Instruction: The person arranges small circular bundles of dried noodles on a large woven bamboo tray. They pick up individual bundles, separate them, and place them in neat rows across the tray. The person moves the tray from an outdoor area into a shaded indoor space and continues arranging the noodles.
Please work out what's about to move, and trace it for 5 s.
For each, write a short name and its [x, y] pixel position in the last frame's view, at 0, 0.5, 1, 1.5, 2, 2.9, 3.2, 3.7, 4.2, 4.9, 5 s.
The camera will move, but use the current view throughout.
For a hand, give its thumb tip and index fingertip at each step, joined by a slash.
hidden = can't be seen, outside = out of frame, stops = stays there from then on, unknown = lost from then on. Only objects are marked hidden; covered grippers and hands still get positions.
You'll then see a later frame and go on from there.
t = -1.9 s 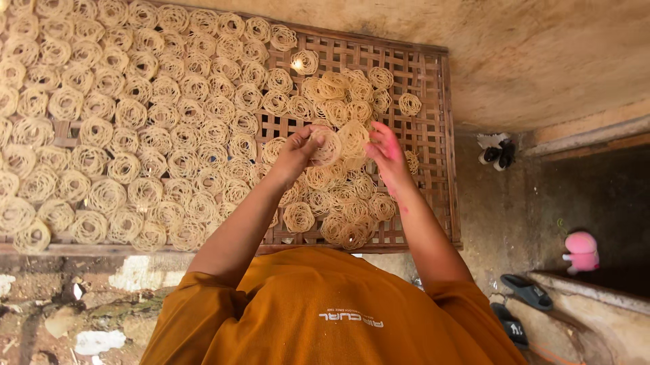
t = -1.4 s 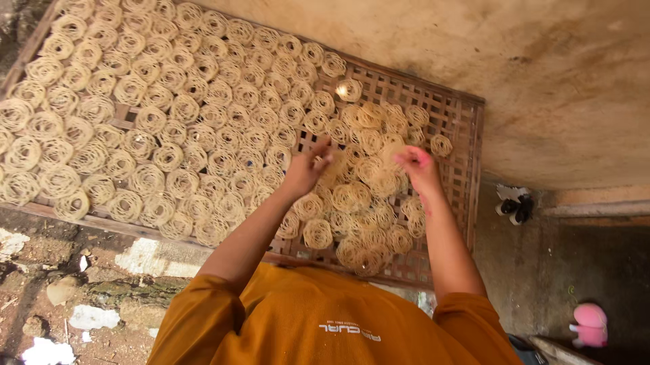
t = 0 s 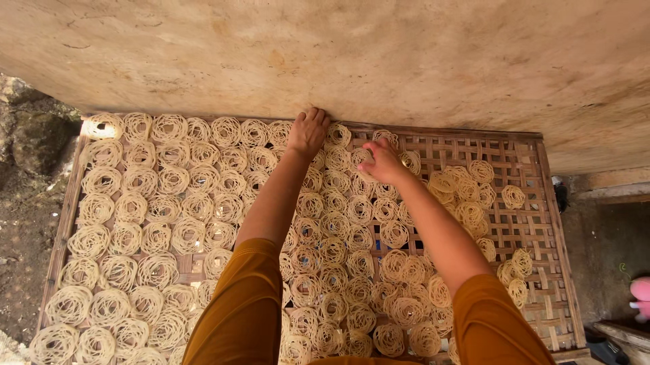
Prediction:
round dried noodle bundle: [385, 140] [385, 140] [382, 143] [397, 136] [409, 144] [426, 154] stops
round dried noodle bundle: [362, 158] [363, 163] [364, 176] [364, 176] [364, 176] hidden hidden hidden hidden hidden hidden
round dried noodle bundle: hidden hidden [383, 189] [383, 189] [383, 189] [378, 185] [376, 184] [403, 171] [410, 170] stops
left hand: [324, 127]/[328, 110] [311, 134]/[316, 127] [295, 140]/[297, 134] [321, 161]/[319, 144] [328, 156]/[313, 140] [321, 149]/[319, 147] [322, 150]/[321, 148] [326, 158]/[325, 150] [331, 159]/[329, 148] [328, 165]/[325, 155] [325, 166]/[323, 152]
right hand: [355, 164]/[360, 150] [360, 168]/[364, 154] [378, 147]/[389, 137] [401, 140]/[406, 135] [421, 154]/[419, 143] [373, 184]/[380, 180] [364, 188]/[364, 184] [400, 178]/[409, 158] [354, 186]/[363, 178] [356, 177]/[366, 150] [340, 168]/[343, 137]

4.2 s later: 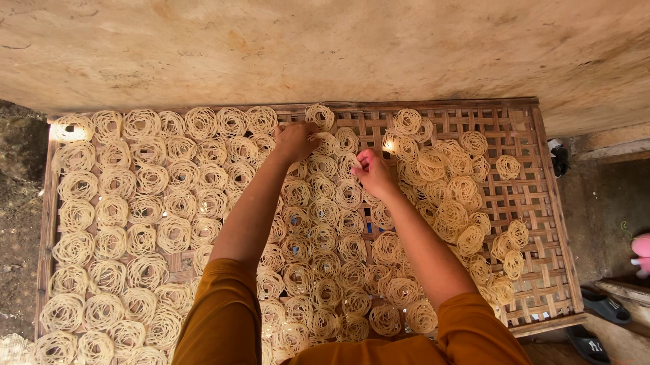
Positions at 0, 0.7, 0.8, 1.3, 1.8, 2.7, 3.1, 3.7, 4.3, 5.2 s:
round dried noodle bundle: [323, 144] [324, 141] [323, 137] [293, 143] [283, 109] [286, 126] [283, 130] stops
round dried noodle bundle: [346, 140] [346, 140] [345, 140] [341, 138] [382, 123] [395, 128] [395, 128] [395, 128] hidden hidden
round dried noodle bundle: hidden hidden hidden hidden hidden [325, 155] [326, 158] [322, 166] [321, 137] [310, 154]
round dried noodle bundle: hidden hidden hidden hidden hidden [354, 154] [352, 157] [351, 163] [392, 137] [368, 141]
left hand: [324, 141]/[321, 129] [322, 147]/[318, 138] [319, 149]/[316, 134] [297, 146]/[297, 138] [290, 109]/[294, 107] [305, 125]/[286, 96] [323, 157]/[316, 134] [322, 170]/[321, 163] [323, 129]/[324, 128] [321, 188]/[319, 181]
right hand: [350, 166]/[358, 157] [352, 157]/[359, 129] [334, 150]/[334, 117] [340, 141]/[341, 139] [378, 125]/[385, 105] [352, 162]/[364, 152] [346, 168]/[358, 157] [345, 169]/[356, 150] [392, 141]/[394, 131] [377, 185]/[380, 183]

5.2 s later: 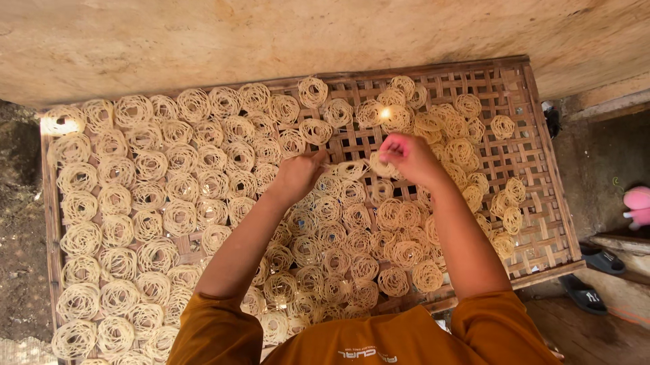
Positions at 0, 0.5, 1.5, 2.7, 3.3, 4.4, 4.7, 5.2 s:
round dried noodle bundle: [352, 168] [348, 167] [373, 135] [363, 144] stops
round dried noodle bundle: hidden [326, 165] [360, 164] [333, 148] stops
round dried noodle bundle: hidden hidden hidden [370, 192] [386, 160] stops
round dried noodle bundle: hidden hidden hidden [323, 191] [317, 182] [323, 196] [317, 197] [316, 164]
round dried noodle bundle: hidden hidden hidden [346, 186] [340, 181] [350, 209] [346, 202] [356, 214]
left hand: [323, 166]/[320, 160] [327, 171]/[323, 156] [371, 172]/[355, 138] [310, 188]/[306, 183] [310, 184]/[309, 175] [316, 209]/[326, 194] [321, 210]/[327, 197] [323, 179]/[316, 155]
right hand: [378, 158]/[382, 157] [348, 180]/[342, 160] [374, 137]/[376, 116] [381, 189]/[376, 182] [346, 191]/[347, 178] [351, 224]/[340, 208] [346, 219]/[339, 206] [353, 206]/[354, 205]

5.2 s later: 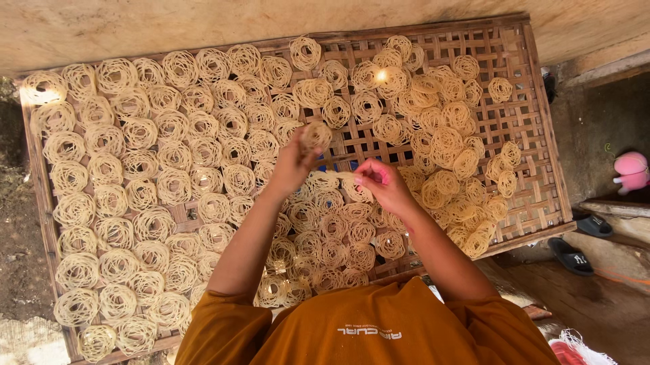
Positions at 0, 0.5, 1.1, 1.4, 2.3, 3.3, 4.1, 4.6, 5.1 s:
round dried noodle bundle: [316, 137] [340, 156] hidden hidden hidden hidden hidden hidden hidden
round dried noodle bundle: [357, 186] [398, 136] hidden hidden hidden hidden hidden hidden hidden
round dried noodle bundle: hidden [325, 172] [344, 159] [351, 160] hidden hidden hidden hidden hidden
squarish dried noodle bundle: hidden hidden hidden hidden hidden [348, 231] [346, 241] [341, 240] [385, 231]
round dried noodle bundle: hidden hidden hidden hidden hidden hidden [317, 256] [315, 259] [335, 245]
round dried noodle bundle: hidden hidden hidden hidden hidden hidden hidden [324, 233] [348, 214]
round dried noodle bundle: hidden hidden hidden hidden hidden [343, 260] [343, 260] [338, 267] [365, 254]
left hand: [324, 151]/[316, 127] [325, 168]/[324, 156] [348, 171]/[348, 153] [339, 197]/[336, 169] [322, 169]/[315, 168] [323, 228]/[336, 217] [321, 239]/[326, 228] [319, 242]/[327, 228] [342, 228]/[348, 212]
right hand: [354, 178]/[355, 177] [391, 138]/[387, 136] [408, 138]/[408, 123] [360, 191]/[360, 168] [347, 209]/[346, 203] [345, 237]/[348, 225] [341, 259]/[339, 236] [333, 258]/[329, 244] [364, 238]/[359, 222]

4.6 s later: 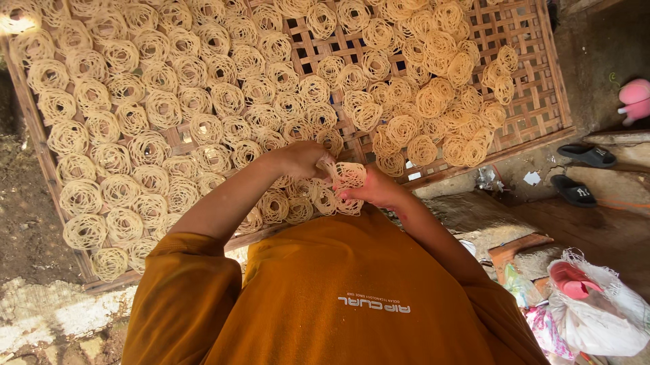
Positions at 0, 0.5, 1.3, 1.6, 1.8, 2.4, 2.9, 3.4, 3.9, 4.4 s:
squarish dried noodle bundle: [349, 175] [394, 151] [435, 136] [402, 144] [415, 135] [390, 133] [380, 133] [402, 59] hidden hidden
round dried noodle bundle: [325, 198] [344, 173] [324, 133] [327, 129] [316, 128] hidden hidden hidden hidden hidden
round dried noodle bundle: [331, 170] [355, 140] [372, 137] [351, 149] [352, 140] [361, 106] hidden hidden hidden hidden
round dried noodle bundle: [348, 202] [374, 178] [400, 156] [378, 164] [384, 152] [361, 142] [349, 156] [341, 155] [344, 165] [346, 148]
left hand: [327, 180]/[334, 167] [350, 154]/[354, 139] [323, 133]/[328, 128] [338, 137]/[335, 125] [332, 132]/[320, 123] [348, 154]/[333, 114] [341, 152]/[340, 152] [344, 163]/[343, 129] [343, 161]/[344, 154] [339, 143]/[335, 141]
right hand: [343, 194]/[337, 182] [373, 162]/[367, 147] [414, 138]/[415, 130] [378, 152]/[381, 143] [393, 142]/[401, 123] [375, 138]/[370, 127] [378, 135]/[377, 126] [361, 107]/[384, 65] [410, 43]/[431, 24] [380, 88]/[383, 60]

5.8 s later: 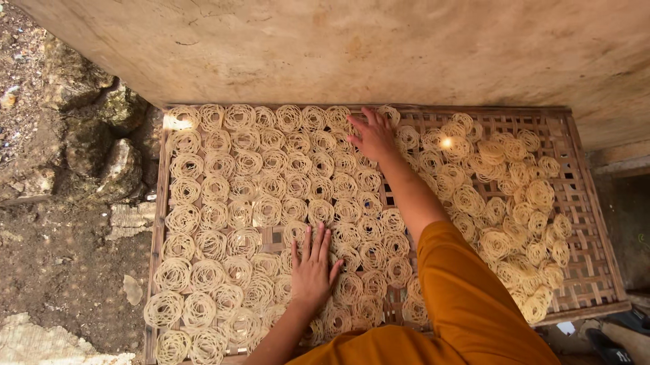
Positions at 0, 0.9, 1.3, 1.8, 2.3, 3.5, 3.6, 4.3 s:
round dried noodle bundle: [288, 119] [288, 119] [290, 126] [290, 118] [307, 148] hidden hidden hidden
round dried noodle bundle: [338, 119] [342, 126] [340, 128] [342, 137] [405, 146] hidden hidden hidden
round dried noodle bundle: hidden hidden hidden hidden hidden [327, 151] [326, 153] [320, 138]
left hand: [343, 260]/[327, 228] [285, 109]/[284, 107] [295, 127]/[294, 117] [299, 119]/[301, 119] [306, 140]/[305, 134] [302, 155]/[300, 145] [303, 156]/[300, 144] [314, 144]/[318, 144]
right hand: [345, 136]/[346, 112] [341, 119]/[353, 108] [337, 130]/[341, 121] [337, 148]/[334, 137] [398, 147]/[399, 134] [333, 165]/[333, 151] [337, 168]/[331, 161] [328, 148]/[326, 142]

